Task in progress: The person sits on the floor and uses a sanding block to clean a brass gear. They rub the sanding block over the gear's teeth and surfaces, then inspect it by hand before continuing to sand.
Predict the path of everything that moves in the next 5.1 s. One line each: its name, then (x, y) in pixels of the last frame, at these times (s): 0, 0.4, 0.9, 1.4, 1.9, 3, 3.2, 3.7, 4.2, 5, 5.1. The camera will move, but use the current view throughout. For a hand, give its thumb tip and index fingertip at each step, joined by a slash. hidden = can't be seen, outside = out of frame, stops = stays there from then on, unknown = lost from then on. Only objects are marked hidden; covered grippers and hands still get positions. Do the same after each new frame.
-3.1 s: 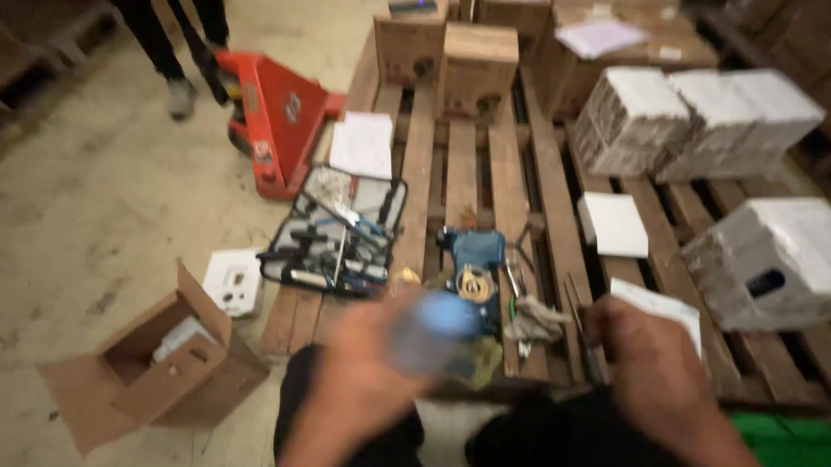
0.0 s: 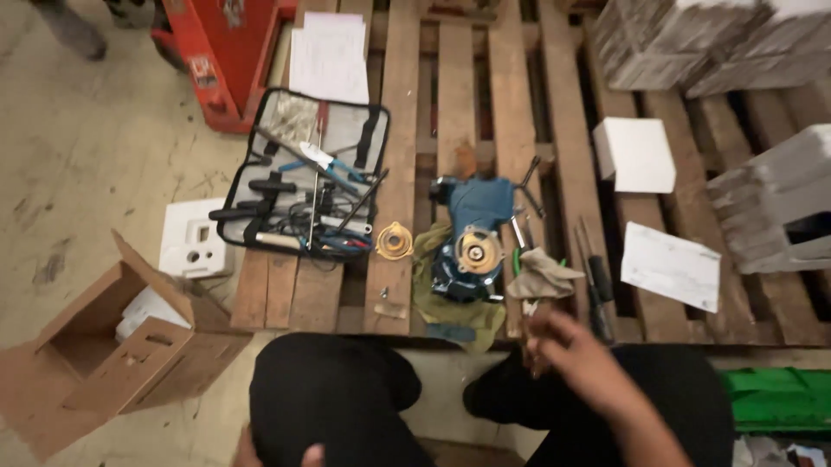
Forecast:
toothed brass gear: (535, 353) (502, 363) (363, 289) (352, 278) (382, 276) (490, 344) (485, 332) (495, 335) (502, 342) (487, 328) (484, 325)
blue-gray sanding block: (451, 333) (451, 333) (451, 333) (448, 336) (445, 338) (501, 320) (504, 327) (508, 325) (515, 320) (507, 313) (503, 312)
left hand: (319, 443)/(259, 418) (536, 389)/(524, 333) (360, 270)/(362, 274) (356, 262)/(352, 261) (368, 263)/(390, 254) (481, 308)/(483, 335) (476, 300)/(484, 332) (484, 306)/(490, 330) (493, 308)/(503, 336) (475, 300)/(488, 321) (469, 297)/(481, 317)
right hand: (532, 344)/(523, 326) (502, 348)/(494, 343) (489, 344)/(491, 348) (440, 342)/(440, 328) (456, 342)/(463, 336) (500, 320)/(508, 329) (499, 327)/(502, 322) (505, 329)/(508, 319) (510, 320)/(516, 326) (495, 307)/(496, 320) (493, 299)/(496, 315)

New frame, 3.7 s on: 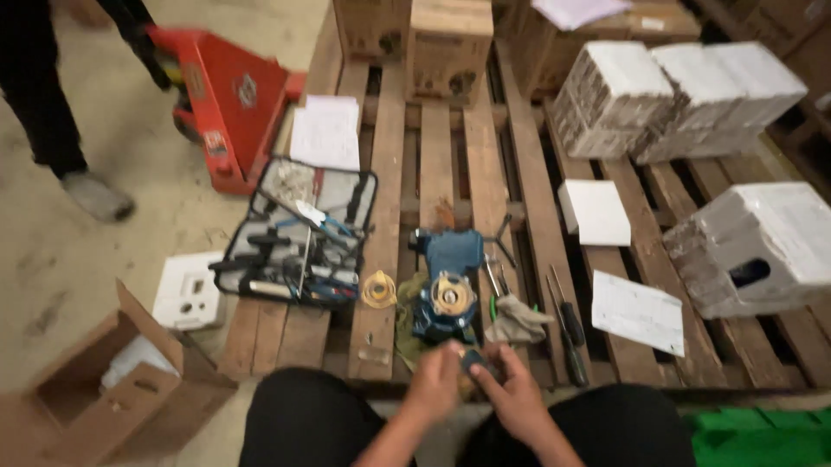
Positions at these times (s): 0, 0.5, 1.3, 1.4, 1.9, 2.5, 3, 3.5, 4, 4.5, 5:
toothed brass gear: (465, 374) (469, 377) (456, 366) (453, 362) (454, 362) (464, 365) (457, 370) (454, 366) (455, 367) (456, 347) (462, 364)
blue-gray sanding block: (476, 363) (481, 357) (473, 350) (468, 349) (471, 353) (476, 350) (470, 361) (468, 351) (470, 359) (489, 352) (479, 363)
left hand: (453, 345)/(461, 369) (459, 344)/(470, 373) (444, 338)/(457, 359) (438, 335)/(452, 356) (439, 339)/(452, 359) (454, 342)/(463, 362) (440, 343)/(451, 365) (440, 340)/(454, 365) (446, 342)/(455, 363) (447, 336)/(458, 337) (453, 342)/(463, 352)
right hand: (474, 368)/(478, 359) (478, 359)/(484, 365) (463, 345)/(465, 359) (460, 338)/(464, 352) (461, 344)/(459, 358) (475, 346)/(473, 363) (455, 354)/(457, 354) (463, 346)/(466, 365) (466, 347)/(465, 359) (482, 340)/(485, 342) (467, 349)/(471, 366)

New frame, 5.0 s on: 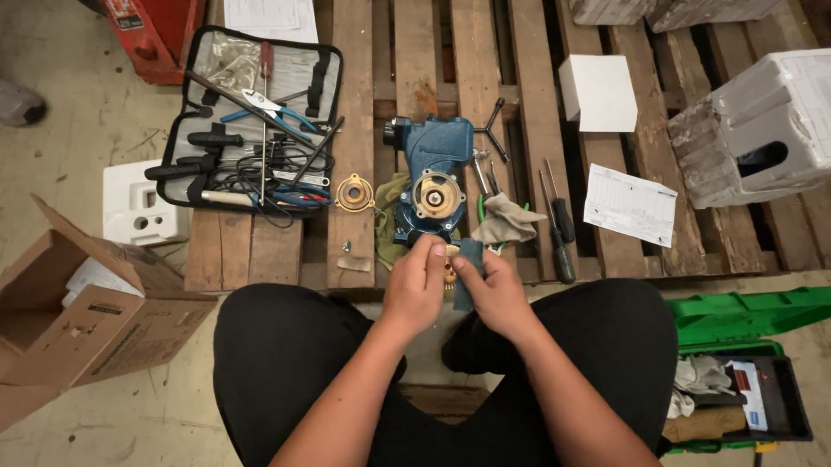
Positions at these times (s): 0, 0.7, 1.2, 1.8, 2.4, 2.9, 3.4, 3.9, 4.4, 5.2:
toothed brass gear: (449, 269) (452, 277) (451, 265) (448, 260) (449, 268) (447, 270) (456, 276) (460, 281) stops
blue-gray sanding block: (467, 267) (469, 272) (470, 258) (497, 245) (486, 249) (473, 256) (469, 253) (466, 249) (465, 257) (465, 247)
left hand: (439, 246)/(450, 256) (440, 252)/(451, 265) (445, 256)/(452, 261) (432, 246)/(445, 251) (449, 261)/(451, 258) (454, 260)/(462, 261) (459, 268)/(461, 268) (459, 274)/(458, 274) (452, 270)/(451, 275) (456, 271)/(459, 271)
right hand: (454, 252)/(459, 270) (454, 259)/(456, 270) (461, 247)/(461, 270) (495, 228)/(489, 242) (479, 244)/(477, 267) (468, 259)/(471, 255) (463, 258)/(466, 277) (467, 259)/(468, 280) (462, 269)/(470, 279) (464, 255)/(476, 282)

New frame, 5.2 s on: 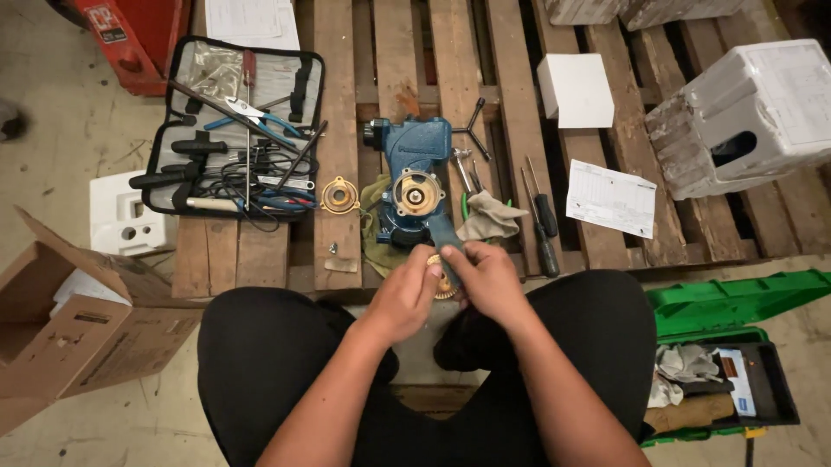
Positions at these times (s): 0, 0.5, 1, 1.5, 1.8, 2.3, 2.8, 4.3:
toothed brass gear: (441, 278) (433, 256) (433, 275) (440, 280) (439, 280) (439, 279) (444, 279) (430, 256)
blue-gray sanding block: (445, 243) (461, 244) (447, 252) (444, 246) (445, 247) (448, 255) (444, 237) (490, 214)
left hand: (435, 266)/(440, 266) (420, 254)/(428, 246) (427, 250)/(433, 266) (434, 259)/(435, 274) (429, 257)/(432, 273) (429, 256)/(430, 273) (435, 259)/(435, 272) (413, 241)/(427, 258)
right hand: (444, 250)/(457, 276) (461, 244)/(469, 240) (446, 260)/(441, 255) (447, 252)/(445, 268) (445, 253)/(444, 269) (439, 259)/(443, 271) (445, 250)/(444, 265) (495, 221)/(488, 235)

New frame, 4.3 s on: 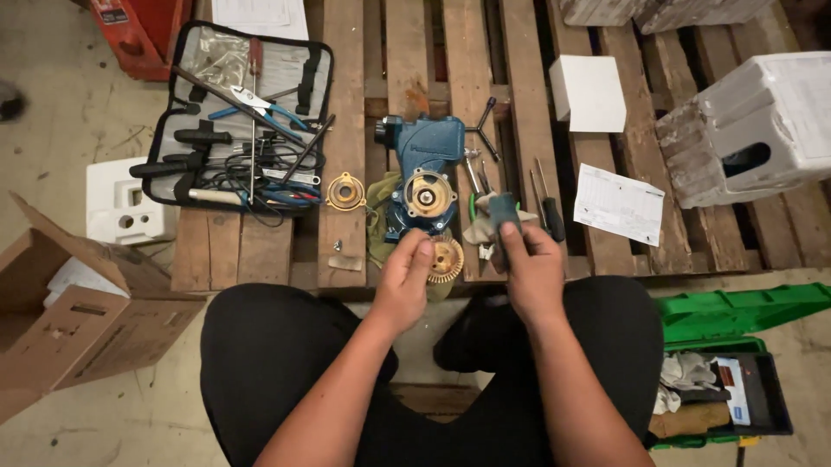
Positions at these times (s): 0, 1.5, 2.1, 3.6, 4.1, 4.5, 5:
toothed brass gear: (441, 259) (439, 276) (445, 283) (451, 289) (441, 264) (444, 267) (448, 286)
blue-gray sanding block: (504, 218) (450, 256) (451, 255) (448, 253) (469, 255) (464, 251) (459, 262)
left hand: (425, 243)/(438, 261) (430, 249)/(423, 271) (436, 255)/(430, 279) (439, 270)/(433, 290) (425, 250)/(429, 272) (430, 252)/(434, 274) (430, 259)/(438, 283)
right hand: (508, 226)/(501, 239) (445, 266)/(440, 260) (445, 264)/(442, 267) (449, 258)/(450, 279) (469, 253)/(472, 246) (460, 251)/(453, 243) (448, 269)/(447, 265)

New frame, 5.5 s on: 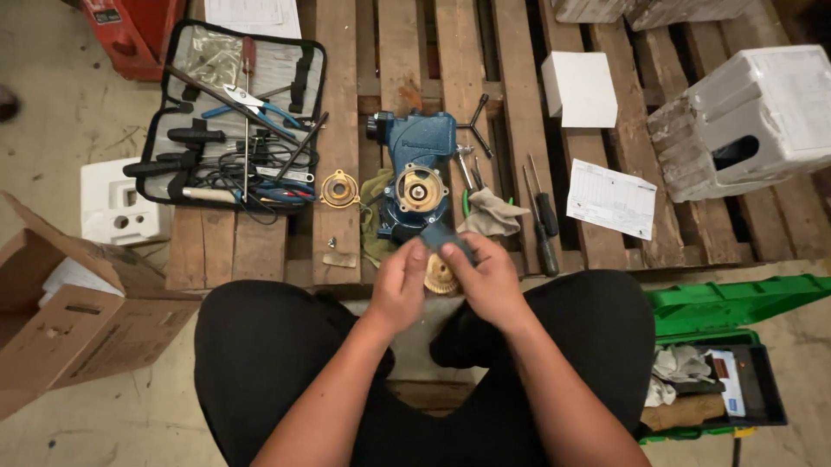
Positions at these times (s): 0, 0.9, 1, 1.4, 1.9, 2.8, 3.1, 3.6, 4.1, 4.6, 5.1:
toothed brass gear: (440, 272) (436, 268) (435, 269) (436, 271) (431, 268) (436, 263) (444, 266) (450, 274) (452, 277) (454, 277) (434, 252)
blue-gray sanding block: (447, 241) (450, 244) (449, 244) (450, 251) (449, 248) (464, 250) (461, 245) (455, 248) (452, 246) (449, 242) (474, 246)
left hand: (418, 246)/(430, 271) (438, 262)/(430, 258) (436, 261)/(428, 258) (434, 260)/(430, 255) (436, 262)/(430, 250) (428, 247)/(434, 246) (433, 257)/(437, 248) (440, 269)/(444, 258) (442, 272)/(444, 263) (446, 272)/(445, 264) (425, 255)/(427, 246)
right hand: (445, 249)/(445, 247) (445, 248)/(444, 250) (443, 247)/(442, 249) (444, 257)/(442, 239) (446, 254)/(445, 227) (447, 248)/(445, 246) (456, 248)/(457, 255) (446, 255)/(447, 250) (447, 254)/(452, 257) (448, 253)/(454, 257) (469, 244)/(471, 229)

